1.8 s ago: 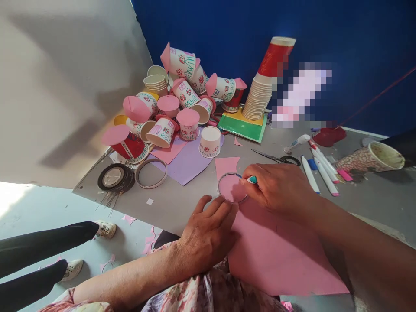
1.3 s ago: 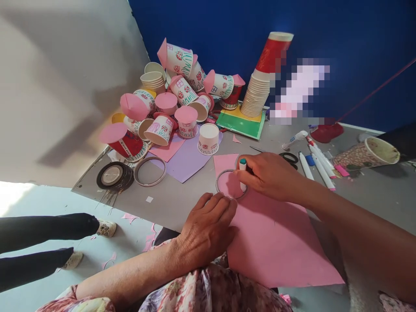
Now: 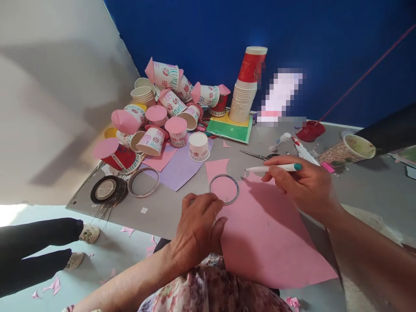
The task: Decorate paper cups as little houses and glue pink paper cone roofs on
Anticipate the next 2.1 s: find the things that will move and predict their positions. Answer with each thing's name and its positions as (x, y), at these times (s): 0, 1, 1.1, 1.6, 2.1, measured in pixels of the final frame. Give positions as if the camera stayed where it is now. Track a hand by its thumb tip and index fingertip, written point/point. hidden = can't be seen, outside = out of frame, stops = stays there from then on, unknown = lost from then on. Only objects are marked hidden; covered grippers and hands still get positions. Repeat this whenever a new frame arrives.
large pink paper sheet: (266, 234) (266, 234) (266, 234) (261, 215) (221, 202)
thin metal ring: (224, 189) (195, 190) stops
white marker with teal end: (273, 168) (264, 173) (264, 173) (288, 165) (268, 169)
left hand: (222, 215)/(224, 207) (210, 219)/(205, 198) (210, 215)/(205, 196) (238, 191)/(227, 170) (208, 175)/(201, 159)
right hand: (270, 166)/(264, 165) (264, 186)/(260, 187) (262, 186)/(258, 186) (281, 177)/(278, 174) (268, 182)/(266, 180)

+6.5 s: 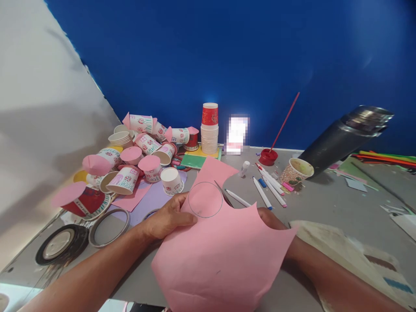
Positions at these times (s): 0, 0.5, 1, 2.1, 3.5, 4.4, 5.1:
large pink paper sheet: (220, 248) (218, 250) (216, 251) (214, 257) (212, 264) (210, 278) (207, 290)
black-handled scissors: (226, 197) (227, 201) (229, 206) (236, 217) (243, 226) (246, 230) (247, 235)
left hand: (201, 223)/(207, 208) (197, 224)/(204, 208) (194, 225)/(203, 214) (195, 231)/(207, 217) (199, 237)/(213, 221) (201, 246)/(212, 233) (202, 256)/(216, 244)
right hand: (239, 238)/(246, 238) (239, 237)/(247, 238) (242, 238)/(251, 237) (249, 240)/(251, 243) (254, 247)/(257, 244) (251, 249)/(263, 250) (253, 254)/(269, 255)

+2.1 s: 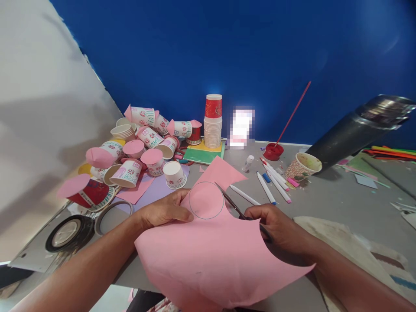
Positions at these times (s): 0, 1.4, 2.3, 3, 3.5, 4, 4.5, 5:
large pink paper sheet: (216, 250) (214, 257) (212, 269) (209, 280) (207, 285) (205, 289) (205, 295) (205, 300)
black-handled scissors: (239, 211) (245, 220) (248, 224) (249, 229) (252, 232) (252, 234) (254, 238) (254, 240)
left hand: (197, 224)/(209, 210) (201, 230)/(215, 215) (203, 239)/(215, 226) (204, 248)/(218, 237) (203, 255)/(219, 242) (203, 260)/(217, 250) (204, 267)/(213, 263) (201, 274)/(212, 264)
right hand: (251, 234)/(253, 237) (257, 241)/(260, 238) (254, 243)/(265, 244) (255, 247)/(271, 249) (258, 250)/(275, 247) (258, 250)/(278, 254) (262, 259)/(279, 254) (264, 264)/(278, 257)

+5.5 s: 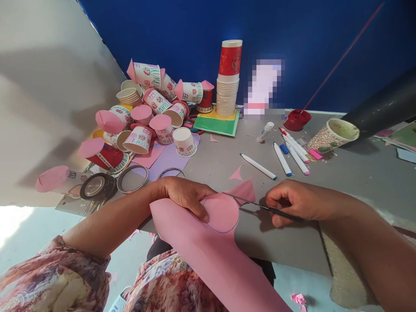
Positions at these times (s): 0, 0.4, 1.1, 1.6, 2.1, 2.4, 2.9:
large pink paper sheet: (211, 250) (211, 250) (210, 255) (211, 259) (212, 257) (233, 259) (230, 216)
black-handled scissors: (261, 206) (262, 206) (262, 210) (260, 213) (258, 188) (262, 181) (293, 156)
left hand: (208, 232)/(220, 226) (216, 221)/(225, 219) (216, 227)/(225, 224) (215, 233)/(227, 229) (217, 228)/(226, 225) (238, 219)/(240, 216) (206, 192)/(207, 180)
right hand: (269, 225)/(285, 219) (266, 224)/(287, 216) (268, 228)/(284, 221) (266, 232)/(281, 223) (261, 207)/(268, 207) (256, 213)/(248, 192) (275, 178)/(282, 166)

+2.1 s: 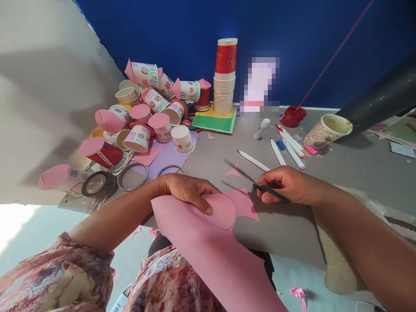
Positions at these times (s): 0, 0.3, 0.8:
large pink paper sheet: (211, 248) (230, 249) (227, 209)
black-handled scissors: (254, 183) (258, 175) (287, 151)
left hand: (214, 221)/(224, 218) (235, 211)/(237, 209) (203, 186)/(205, 176)
right hand: (258, 201)/(264, 201) (252, 206)/(245, 187) (270, 172)/(277, 161)

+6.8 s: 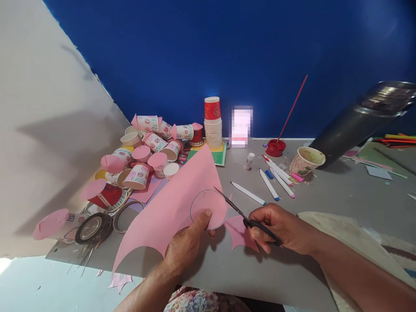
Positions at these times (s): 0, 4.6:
black-handled scissors: (244, 218) (243, 230)
right hand: (248, 232)/(262, 242) (249, 250)/(263, 256)

